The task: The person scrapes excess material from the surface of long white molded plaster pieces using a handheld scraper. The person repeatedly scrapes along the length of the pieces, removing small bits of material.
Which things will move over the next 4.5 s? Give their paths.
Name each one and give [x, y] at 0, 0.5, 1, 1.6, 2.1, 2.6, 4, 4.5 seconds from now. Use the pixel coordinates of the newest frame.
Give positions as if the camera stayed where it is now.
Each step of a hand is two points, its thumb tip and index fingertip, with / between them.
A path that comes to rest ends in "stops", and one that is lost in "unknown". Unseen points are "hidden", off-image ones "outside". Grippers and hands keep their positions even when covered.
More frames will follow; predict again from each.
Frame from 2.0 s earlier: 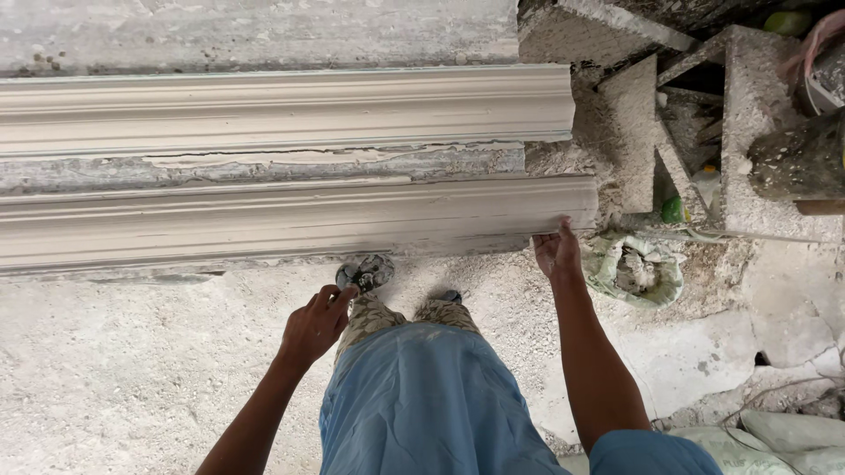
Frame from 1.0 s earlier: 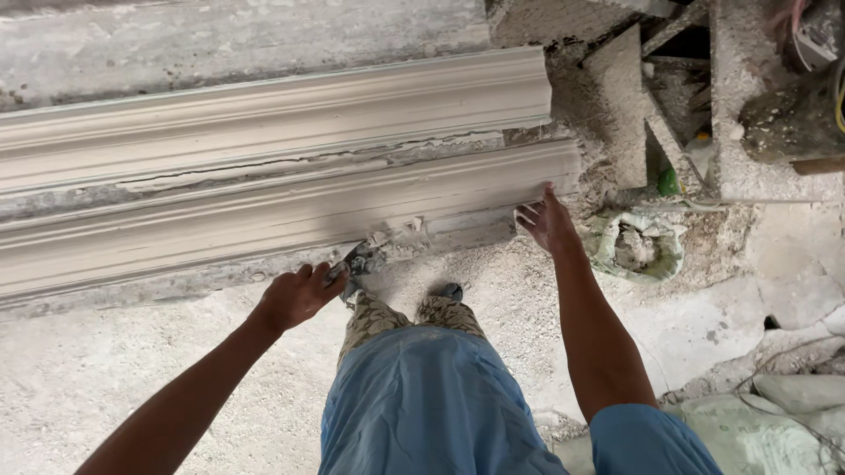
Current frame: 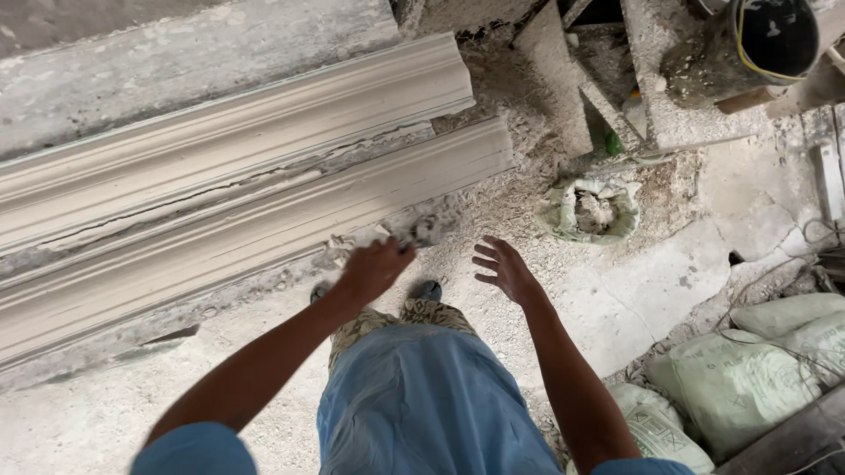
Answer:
plaster-caked hand scraper: [417, 236] [455, 240] [302, 251] [333, 244] [403, 224] [473, 197] [466, 212] [349, 238]
left hand: [401, 261]/[408, 245] [437, 262]/[441, 235] [279, 279]/[290, 259] [319, 274]/[326, 261] [387, 245]/[391, 236] [467, 215]/[464, 219] [449, 239]/[462, 210] [337, 265]/[346, 257]
right hand: [494, 240]/[486, 238] [492, 242]/[490, 249] [448, 217]/[454, 207] [457, 214]/[474, 195] [477, 215]/[484, 202] [505, 217]/[505, 209] [520, 253]/[524, 264] [483, 230]/[483, 221]

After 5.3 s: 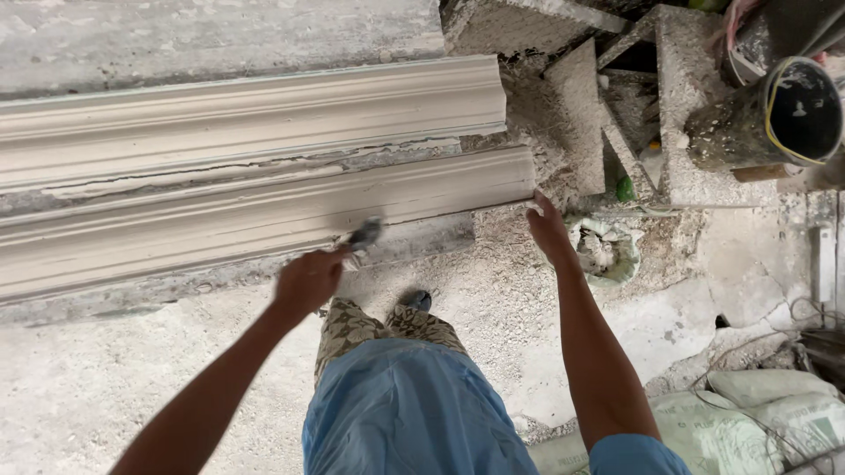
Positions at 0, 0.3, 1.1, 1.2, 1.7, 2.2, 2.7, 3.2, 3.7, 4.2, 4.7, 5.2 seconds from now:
plaster-caked hand scraper: [358, 239] [374, 238] [474, 213] [474, 212] [520, 211] [321, 289] [280, 277] [299, 264] [364, 249] [366, 237] [339, 234] [316, 233]
left hand: [342, 262]/[350, 253] [356, 265]/[363, 256] [448, 240]/[447, 242] [464, 235]/[467, 231] [511, 226]/[511, 228] [328, 294]/[319, 274] [281, 298]/[269, 277] [304, 289]/[290, 268] [408, 264]/[369, 264] [401, 240]/[364, 244] [371, 224]/[353, 238] [365, 224]/[335, 240]
right hand: [528, 209]/[536, 187] [531, 210]/[533, 191] [532, 211]/[531, 188] [531, 215]/[532, 194] [538, 217]/[541, 200] [455, 254]/[457, 240] [417, 268]/[416, 266] [494, 204]/[507, 212] [381, 217]/[354, 194] [372, 219]/[347, 195] stops

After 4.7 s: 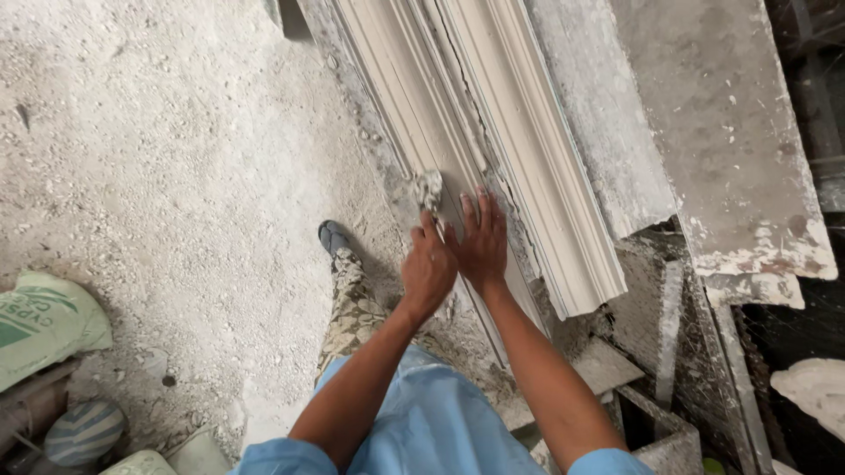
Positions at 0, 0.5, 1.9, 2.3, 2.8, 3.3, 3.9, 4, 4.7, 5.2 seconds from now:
plaster-caked hand scraper: [429, 201] [424, 177] [409, 156] [419, 172] [400, 128] [387, 106] [355, 21] outside outside outside
left hand: [448, 230]/[427, 215] [446, 223]/[421, 197] [425, 202]/[413, 184] [437, 211]/[410, 181] [427, 176]/[391, 142] [411, 142]/[375, 119] [364, 51]/[350, 41] [353, 17]/[341, 17] outside outside
right hand: [448, 225]/[467, 196] [452, 228]/[467, 195] [452, 230]/[469, 200] [453, 231]/[470, 201] [439, 197]/[453, 170] [418, 146]/[429, 114] [412, 125]/[420, 94] [396, 94]/[403, 59] [393, 91]/[400, 58] outside

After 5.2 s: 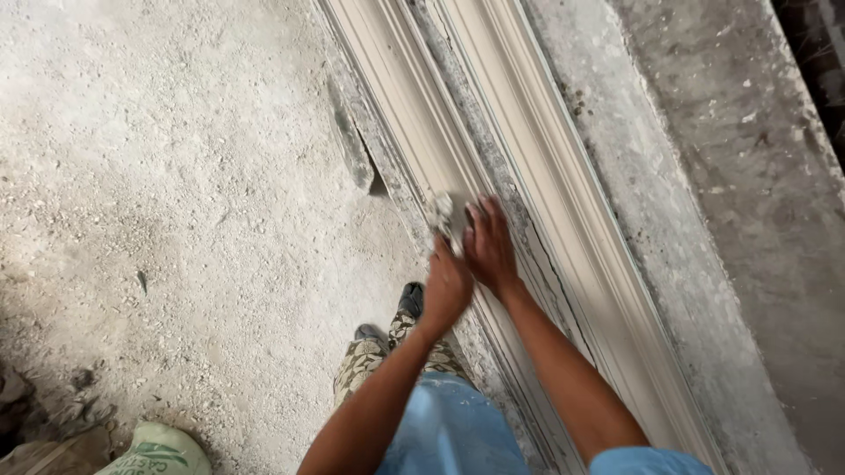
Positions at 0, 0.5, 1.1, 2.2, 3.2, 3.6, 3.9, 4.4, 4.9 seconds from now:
plaster-caked hand scraper: [445, 222] [410, 161] [360, 56] outside outside outside outside outside outside
left hand: [453, 257]/[435, 240] [423, 182]/[410, 164] [370, 71]/[351, 60] outside outside outside outside outside outside
right hand: [469, 230]/[475, 205] [461, 230]/[468, 203] [456, 213]/[459, 187] [379, 63]/[388, 34] outside outside outside outside outside

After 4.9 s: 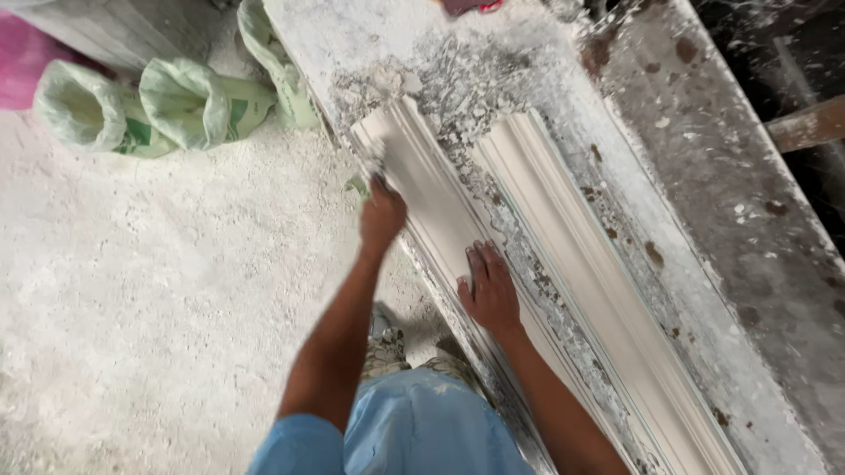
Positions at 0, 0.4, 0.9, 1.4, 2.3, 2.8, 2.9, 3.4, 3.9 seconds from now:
plaster-caked hand scraper: [375, 169] [365, 141] [367, 147] [328, 122] [413, 130] [483, 309] [486, 308] [510, 243] [458, 161]
left hand: [396, 189]/[375, 172] [388, 173]/[372, 158] [375, 152]/[354, 131] [324, 126]/[330, 143] [419, 139]/[426, 121] [462, 289]/[482, 286] [464, 289]/[483, 285] [490, 257]/[501, 242] [451, 185]/[451, 162]
right hand: [463, 277]/[471, 249] [461, 273]/[469, 246] [463, 278]/[472, 249] [478, 293]/[486, 269] [477, 377]/[508, 376] [460, 415]/[482, 424] [465, 411]/[485, 417] [492, 304]/[492, 297] [505, 220]/[519, 205]

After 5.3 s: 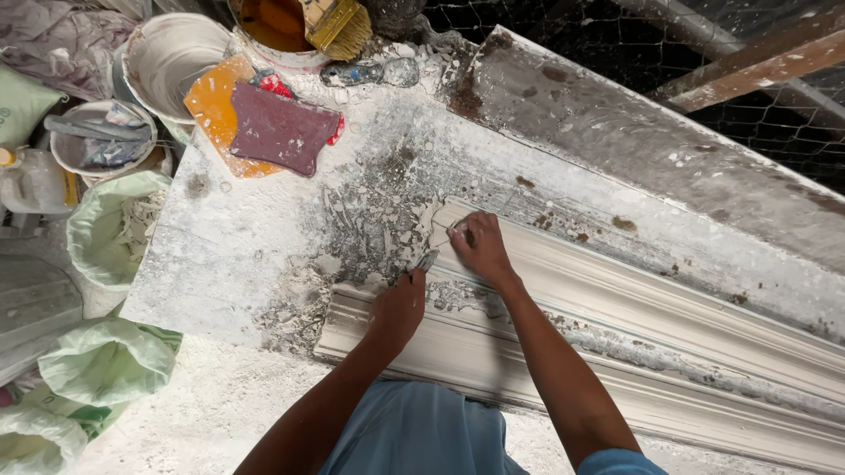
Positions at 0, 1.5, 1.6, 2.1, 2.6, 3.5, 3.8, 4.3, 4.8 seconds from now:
plaster-caked hand scraper: [424, 265] [422, 241] [424, 234] [418, 248] [431, 228] [425, 243] [426, 227] [423, 238] [428, 238]
left hand: [416, 290]/[410, 278] [421, 257]/[416, 253] [422, 244]/[417, 243] [414, 264]/[413, 251] [430, 243]/[424, 240] [424, 265]/[420, 254] [428, 243]/[424, 245] [421, 260]/[413, 240] [423, 264]/[418, 247]
right hand: [448, 236]/[459, 239] [441, 233]/[444, 230] [442, 230]/[446, 225] [439, 221]/[444, 220] [443, 218]/[446, 215] [444, 222]/[449, 221] [443, 218]/[449, 212] [447, 220]/[454, 220] [441, 224]/[446, 222]

